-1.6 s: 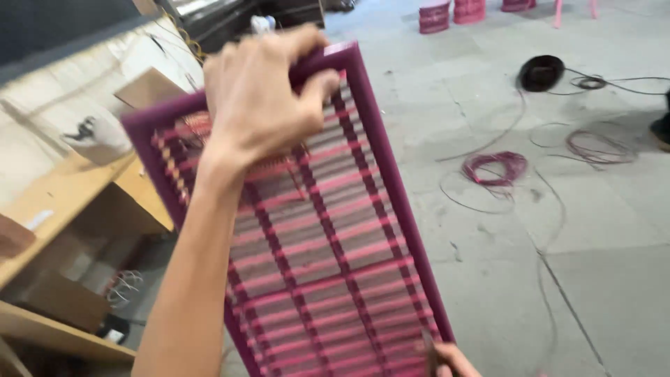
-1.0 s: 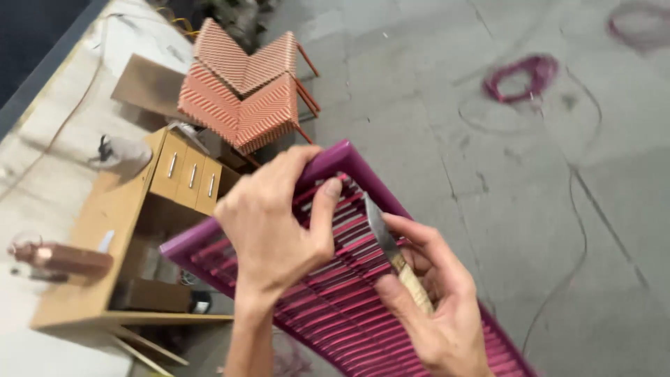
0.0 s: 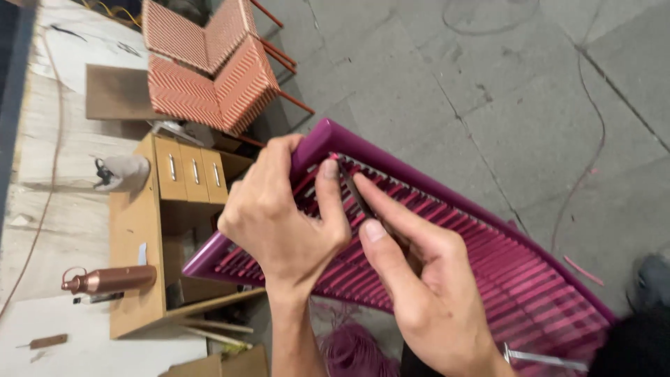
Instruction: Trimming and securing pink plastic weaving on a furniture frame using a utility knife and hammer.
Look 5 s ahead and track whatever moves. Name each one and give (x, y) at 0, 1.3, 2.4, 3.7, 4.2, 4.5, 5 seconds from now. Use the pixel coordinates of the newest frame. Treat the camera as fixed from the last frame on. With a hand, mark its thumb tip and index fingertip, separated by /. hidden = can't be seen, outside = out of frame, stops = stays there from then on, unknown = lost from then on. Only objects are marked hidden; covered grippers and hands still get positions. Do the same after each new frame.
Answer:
purple chair frame with pink weaving: (461, 262) (315, 256) (383, 210) (340, 243) (341, 251) (342, 257) (343, 265)
knife with wooden handle: (372, 215) (325, 223) (340, 212) (362, 201) (360, 204) stops
left hand: (332, 158)/(306, 144) (289, 163)/(260, 163) (317, 169)/(294, 166) (321, 163)/(299, 167) unknown
right hand: (360, 230)/(350, 178) (321, 216)/(301, 177) (336, 208)/(322, 174) (359, 197)/(345, 173) (362, 206)/(341, 180) (355, 207)/(336, 183) (362, 207)/(342, 185)

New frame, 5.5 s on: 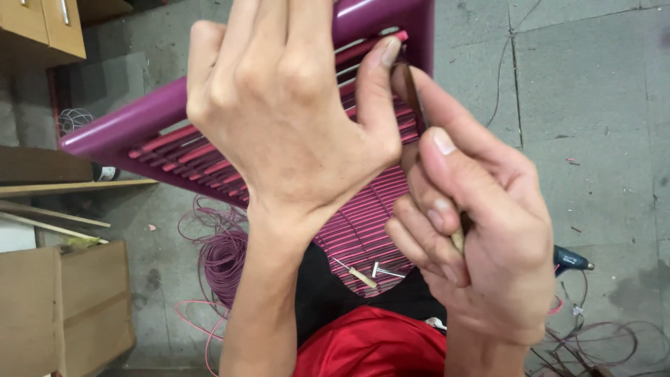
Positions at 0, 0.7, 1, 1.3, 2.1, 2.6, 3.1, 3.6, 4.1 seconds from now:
purple chair frame with pink weaving: (361, 220) (363, 174) (363, 156) (367, 147) (363, 140) (406, 178) (382, 241) (373, 253) (425, 233)
knife with wooden handle: (424, 131) (408, 102) (406, 95) (409, 83) (405, 85) (511, 71) (464, 43) (543, 21) (496, 189)
left hand: (377, 50)/(326, 23) (375, 23)/(334, 9) (382, 3)/(335, 5) outside (375, 17)/(345, 9) (377, 69)/(355, 32) (386, 105)/(349, 81) (409, 60)/(382, 36) (440, 93)/(423, 50)
right hand: (448, 141)/(412, 77) (420, 110)/(385, 56) (412, 97)/(378, 49) (416, 84)/(383, 40) (421, 81)/(382, 48) (487, 79)/(494, 48) (453, 75)/(419, 33) (455, 51)/(449, 16) (491, 180)/(491, 118)

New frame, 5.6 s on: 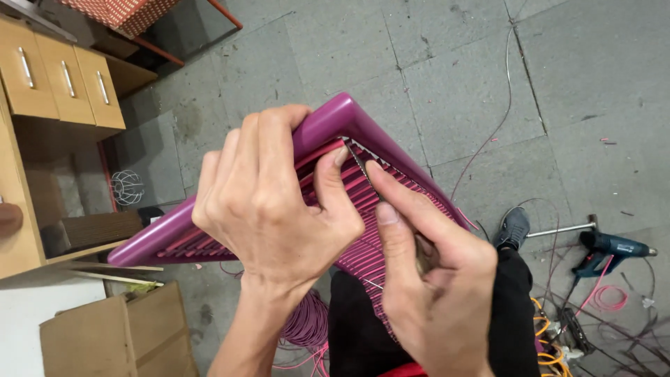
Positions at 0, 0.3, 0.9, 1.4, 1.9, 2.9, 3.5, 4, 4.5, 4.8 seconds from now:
purple chair frame with pink weaving: (366, 241) (368, 229) (351, 228) (346, 242) (349, 253) (381, 256) (370, 241) (353, 231) (355, 218) (360, 211)
knife with wooden handle: (387, 199) (385, 197) (361, 164) (356, 160) (364, 165) (417, 225) (375, 208) (363, 191) stops
left hand: (340, 143)/(308, 121) (344, 137)/(313, 116) (338, 139)/(311, 117) (337, 141)/(310, 116) (344, 157)/(323, 131) (352, 159)/(316, 136) (351, 151)/(319, 129) (344, 139)/(308, 122) (343, 138)/(310, 119) (343, 138)/(312, 117)
right hand: (385, 208)/(380, 167) (381, 202)/(374, 163) (379, 208)/(374, 151) (375, 229)/(372, 157) (378, 231)/(377, 168) (434, 241)/(413, 201) (383, 226)/(361, 179) (366, 210)/(347, 164) (364, 218)/(353, 169) (365, 213)/(356, 166)

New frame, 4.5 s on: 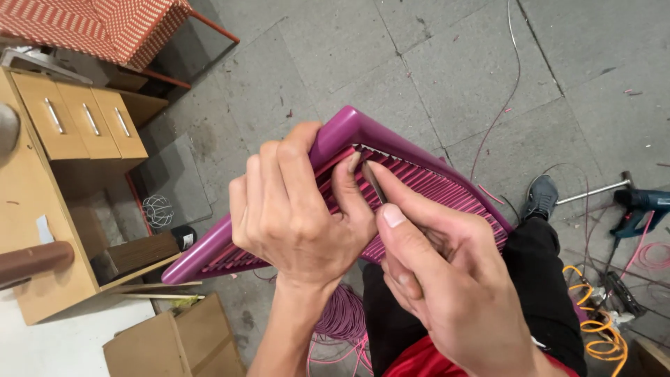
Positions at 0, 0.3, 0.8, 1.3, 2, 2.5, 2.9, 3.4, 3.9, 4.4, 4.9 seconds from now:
purple chair frame with pink weaving: (379, 225) (383, 217) (419, 182) (415, 170) (405, 193) (393, 237) (377, 229) (364, 255) (392, 256) (383, 263) (382, 288)
knife with wooden handle: (380, 196) (380, 191) (382, 184) (376, 180) (378, 176) (379, 172) (434, 213) (447, 92) (432, 141) (438, 128) (431, 163)
left hand: (352, 141)/(313, 126) (353, 141)/(316, 124) (356, 140)/(325, 122) (351, 138)/(320, 125) (354, 148)/(326, 133) (355, 160)/(330, 145) (333, 147)/(293, 128) (317, 126)/(273, 138) (334, 164)/(330, 166) (375, 219)/(319, 218) (394, 231)/(342, 231)
right hand: (389, 223)/(367, 171) (389, 217)/(370, 167) (382, 210)/(370, 171) (380, 206)/(370, 175) (372, 195)/(353, 194) (370, 186)/(349, 183) (450, 225)/(435, 191) (418, 90)/(394, 99) (411, 172)/(381, 153) (437, 123)/(385, 148) (407, 193)/(380, 185)

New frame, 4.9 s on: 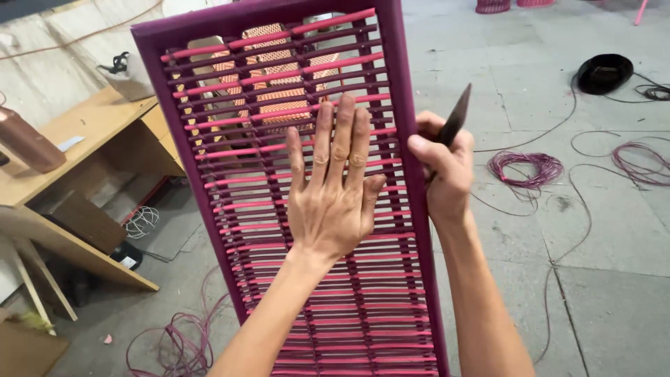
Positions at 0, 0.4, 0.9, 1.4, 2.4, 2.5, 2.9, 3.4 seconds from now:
purple chair frame with pink weaving: (319, 241) (321, 240) (315, 232) (325, 239) (311, 230) (309, 230) (310, 233) (307, 227)
knife with wooden handle: (450, 128) (437, 121) (425, 125) (428, 191) (414, 103) (408, 99) (424, 69) (421, 75)
left hand: (384, 171)/(362, 113) (388, 207)/(358, 157) (389, 237)/(368, 194) (389, 273)/(375, 238) (181, 102)/(184, 94) (179, 108)/(204, 111) (183, 114)/(211, 111) (184, 131)/(213, 127)
right hand: (419, 139)/(402, 131) (418, 113)/(399, 126) (385, 117)/(382, 127) (396, 181)/(399, 183) (383, 75)/(384, 103) (383, 74)/(386, 103) (407, 50)/(393, 90) (385, 78)/(385, 104)

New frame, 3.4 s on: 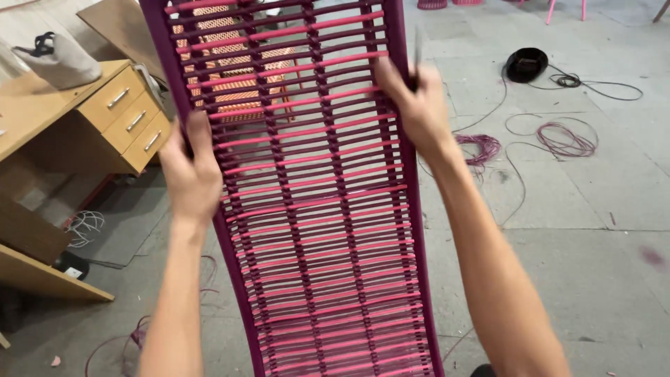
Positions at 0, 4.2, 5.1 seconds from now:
purple chair frame with pink weaving: (319, 209) (397, 236) (359, 253)
knife with wooden handle: (416, 68) hidden (459, 196)
left hand: (200, 120)/(219, 118) (289, 321)/(261, 309) (286, 294)/(283, 294)
right hand: (387, 70)/(382, 95) (438, 79)/(430, 80) (450, 180)/(452, 203)

